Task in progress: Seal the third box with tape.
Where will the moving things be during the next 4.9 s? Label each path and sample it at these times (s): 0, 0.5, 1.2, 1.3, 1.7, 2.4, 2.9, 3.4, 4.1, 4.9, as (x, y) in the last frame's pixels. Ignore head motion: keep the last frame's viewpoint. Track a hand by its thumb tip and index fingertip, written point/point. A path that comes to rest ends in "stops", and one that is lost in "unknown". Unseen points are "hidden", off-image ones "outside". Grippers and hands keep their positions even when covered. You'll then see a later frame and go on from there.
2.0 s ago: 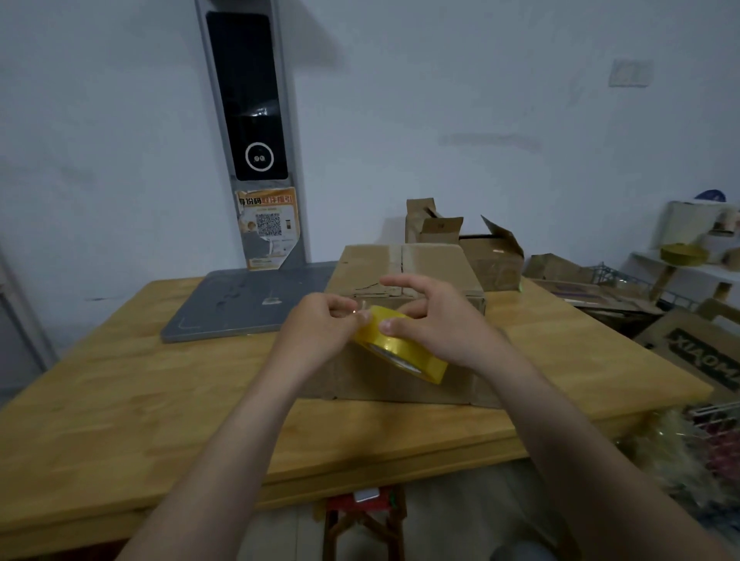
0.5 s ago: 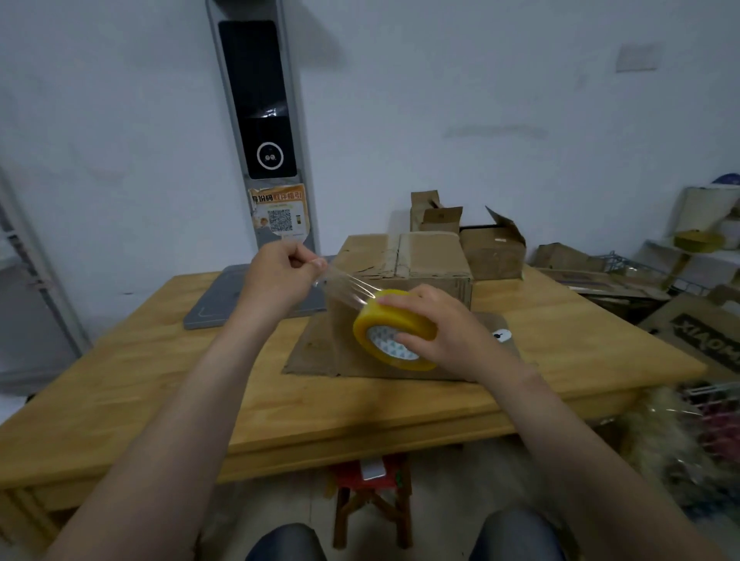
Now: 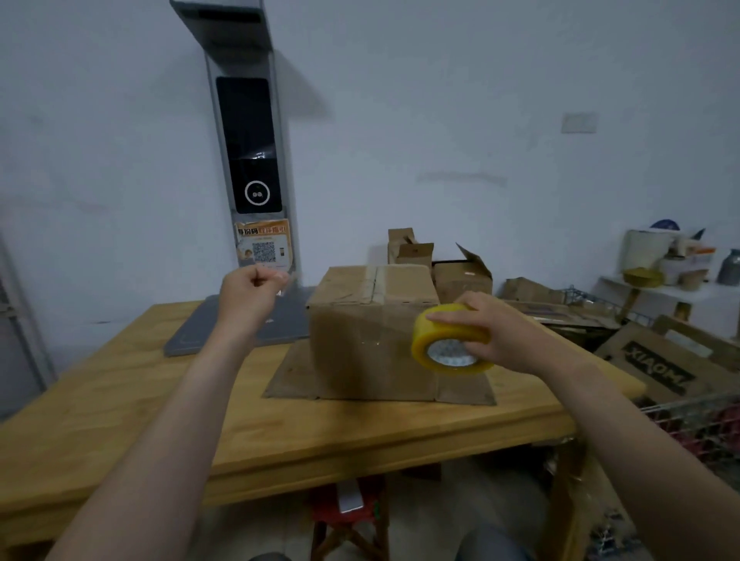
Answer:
yellow roll of packing tape: (452, 340) (480, 314) (465, 304) (467, 308) (465, 309) (464, 310) (460, 312) stops
left hand: (284, 270)/(285, 279) (284, 287)/(288, 293) (291, 293)/(291, 296) (292, 294)/(292, 296) (293, 297)/(293, 299) (304, 302)/(309, 306) (296, 300)/(293, 283) (436, 312)/(433, 288) (363, 297)/(353, 283) (333, 288)/(308, 274)
right hand: (459, 342)/(429, 313) (488, 320)/(457, 299) (466, 310)/(436, 296) (466, 313)/(435, 298) (462, 315)/(433, 299) (460, 316)/(435, 296) (458, 318)/(432, 299) (449, 321)/(431, 300) (448, 315)/(437, 292) (443, 316)/(434, 293)

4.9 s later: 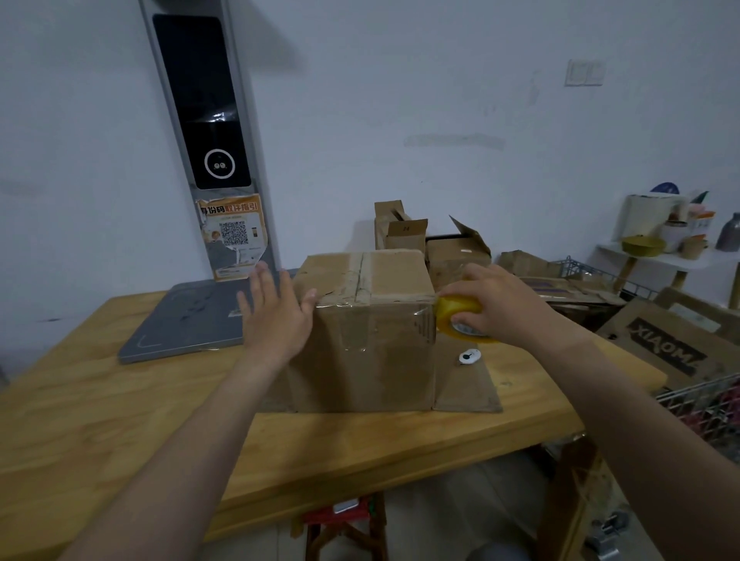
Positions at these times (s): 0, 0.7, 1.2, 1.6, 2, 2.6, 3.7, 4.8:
yellow roll of packing tape: (468, 318) (463, 310) (469, 317) (469, 319) (469, 321) (468, 321) (483, 316) (472, 338)
left hand: (310, 287)/(279, 267) (437, 303)/(412, 257) (357, 299)/(331, 252) (307, 310)/(272, 289) (280, 313)/(281, 318) (334, 311)/(310, 303) (441, 303)/(404, 303) (435, 308)/(394, 294)
right hand: (449, 317)/(436, 289) (450, 320)/(436, 296) (449, 316)/(434, 290) (447, 316)/(433, 291) (444, 317)/(433, 292) (445, 319)/(435, 291) (481, 334)/(473, 295) (475, 333)/(471, 308)

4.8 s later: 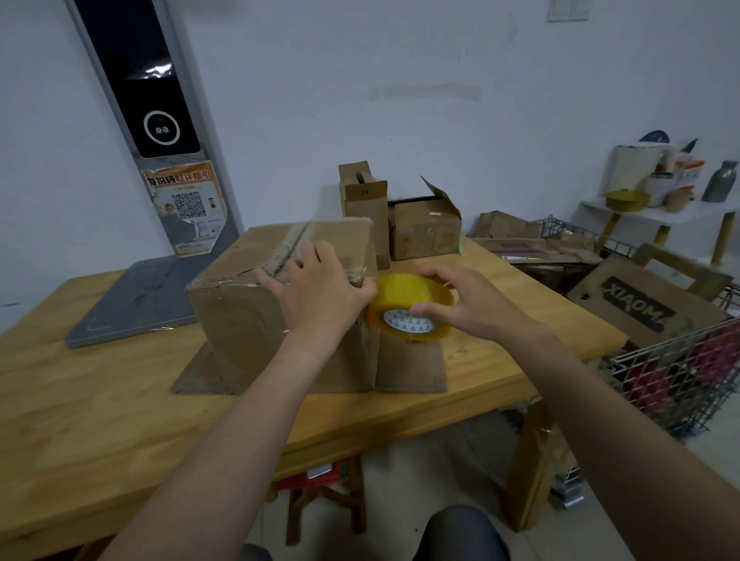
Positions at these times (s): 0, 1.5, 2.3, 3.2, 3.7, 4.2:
large brown cardboard box: (287, 307) (294, 303) (299, 310) (402, 319) (373, 320) (377, 316)
yellow roll of packing tape: (410, 309) (415, 316) (422, 338) (350, 373) (293, 352) (293, 352)
small white box cutter: hidden (434, 244) (350, 213) (450, 242) (331, 229) (294, 267)
left hand: (369, 278)/(326, 265) (374, 277)/(353, 254) (377, 288)/(357, 259) (334, 304)/(348, 270) (302, 290)/(314, 261) (304, 284)/(310, 258)
right hand: (409, 304)/(410, 277) (430, 254)/(430, 251) (346, 215)/(357, 227) (448, 241)/(457, 247) (327, 231)/(331, 242) (295, 270)/(278, 280)

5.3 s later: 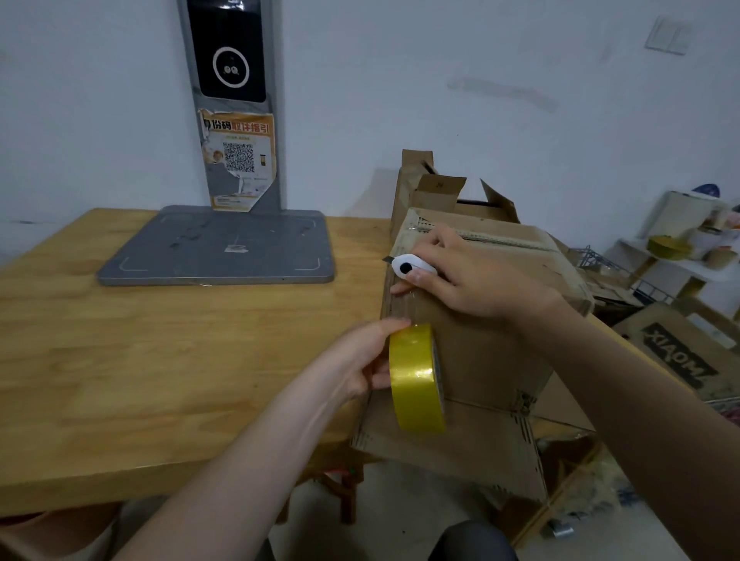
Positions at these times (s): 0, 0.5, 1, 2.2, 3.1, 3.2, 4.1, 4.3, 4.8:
large brown cardboard box: (480, 324) (478, 326) (481, 324) (467, 316) (488, 321) (491, 318) (495, 318) (495, 310) (495, 310)
yellow roll of packing tape: (416, 378) (422, 378) (422, 378) (316, 320) (329, 324) (331, 322) (366, 334) (352, 351) (302, 386)
small white box cutter: (412, 267) (413, 276) (409, 299) (439, 227) hidden hidden (504, 246) stops
left hand: (414, 321)/(411, 335) (414, 320)/(420, 322) (413, 322)/(416, 323) (329, 269)/(327, 263) (340, 280)/(341, 272) (343, 279)/(342, 271) (371, 292)/(375, 282) (353, 306)/(366, 292) (315, 319)/(324, 283)
right hand: (409, 272)/(407, 276) (403, 286)/(390, 283) (399, 307)/(410, 305) (431, 232)/(416, 220) (422, 307)/(387, 278) (432, 311)/(387, 276) (424, 302)/(409, 236) (371, 305)/(365, 240) (324, 310)/(324, 306)

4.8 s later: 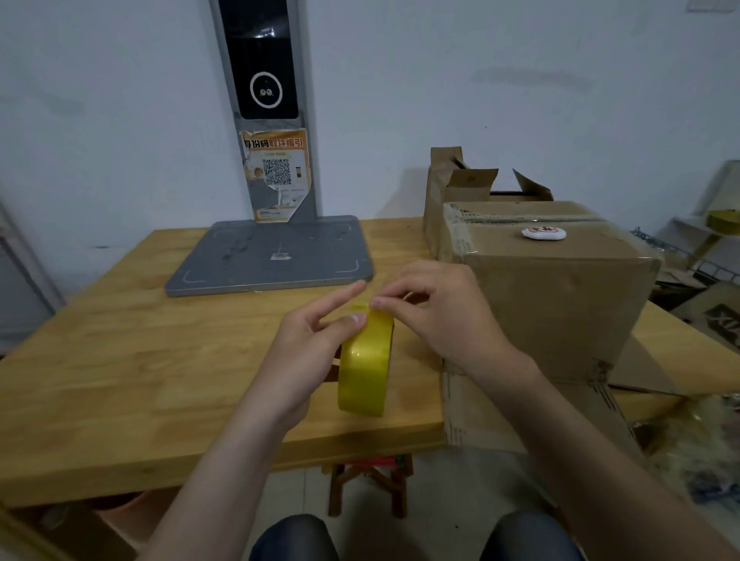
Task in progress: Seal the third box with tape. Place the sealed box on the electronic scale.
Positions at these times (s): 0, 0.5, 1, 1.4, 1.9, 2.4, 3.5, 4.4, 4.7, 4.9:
large brown cardboard box: (543, 298) (543, 298) (543, 298) (543, 298) (543, 298) (543, 298) (543, 298) (533, 298) (529, 300) (500, 300)
yellow roll of packing tape: (365, 361) (386, 352) (383, 355) (381, 344) (306, 344) (164, 364) (165, 372) stops
small white box cutter: (543, 232) (543, 232) (543, 232) (543, 232) (543, 232) (543, 232) (528, 233) (614, 206) (632, 237) (608, 231)
left hand: (366, 309)/(372, 276) (373, 289)/(393, 284) (382, 302)/(387, 293) (372, 300)/(375, 284) (316, 332)/(300, 299) (177, 382)/(189, 346) (466, 254)/(470, 219) (492, 263)/(485, 227) (497, 271)/(463, 225) (474, 267)/(445, 228)
right hand: (373, 301)/(372, 297) (396, 304)/(389, 292) (392, 301)/(381, 295) (381, 304)/(382, 302) (338, 314)/(324, 295) (274, 358)/(276, 329) (535, 233)/(525, 242) (642, 204)/(628, 215) (656, 228)/(642, 236) (635, 222)/(618, 228)

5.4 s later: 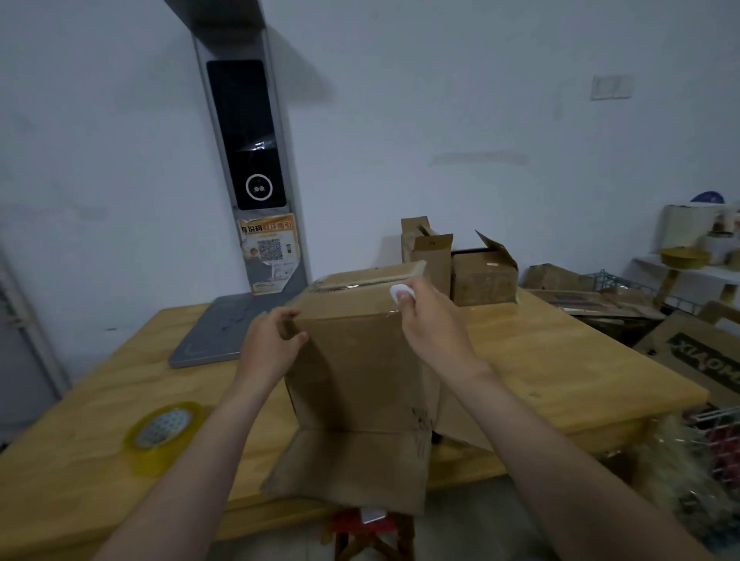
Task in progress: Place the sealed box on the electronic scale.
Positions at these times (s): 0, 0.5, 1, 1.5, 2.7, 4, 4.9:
large brown cardboard box: (358, 353) (350, 362) (362, 357) (358, 352) (303, 330) (269, 320) (267, 311)
small white box cutter: (401, 293) (477, 331) (528, 390) stops
left hand: (309, 332)/(303, 311) (397, 329)/(371, 319) (397, 326)/(377, 315) (392, 413)/(363, 339) (235, 311)/(228, 289) (234, 321)/(227, 327) (217, 283)/(202, 260)
right hand: (403, 286)/(398, 288) (469, 325)/(470, 332) (544, 384)/(528, 379) (475, 461)/(439, 432) (350, 332)/(338, 315) (343, 277)/(335, 275) (301, 260)/(313, 235)

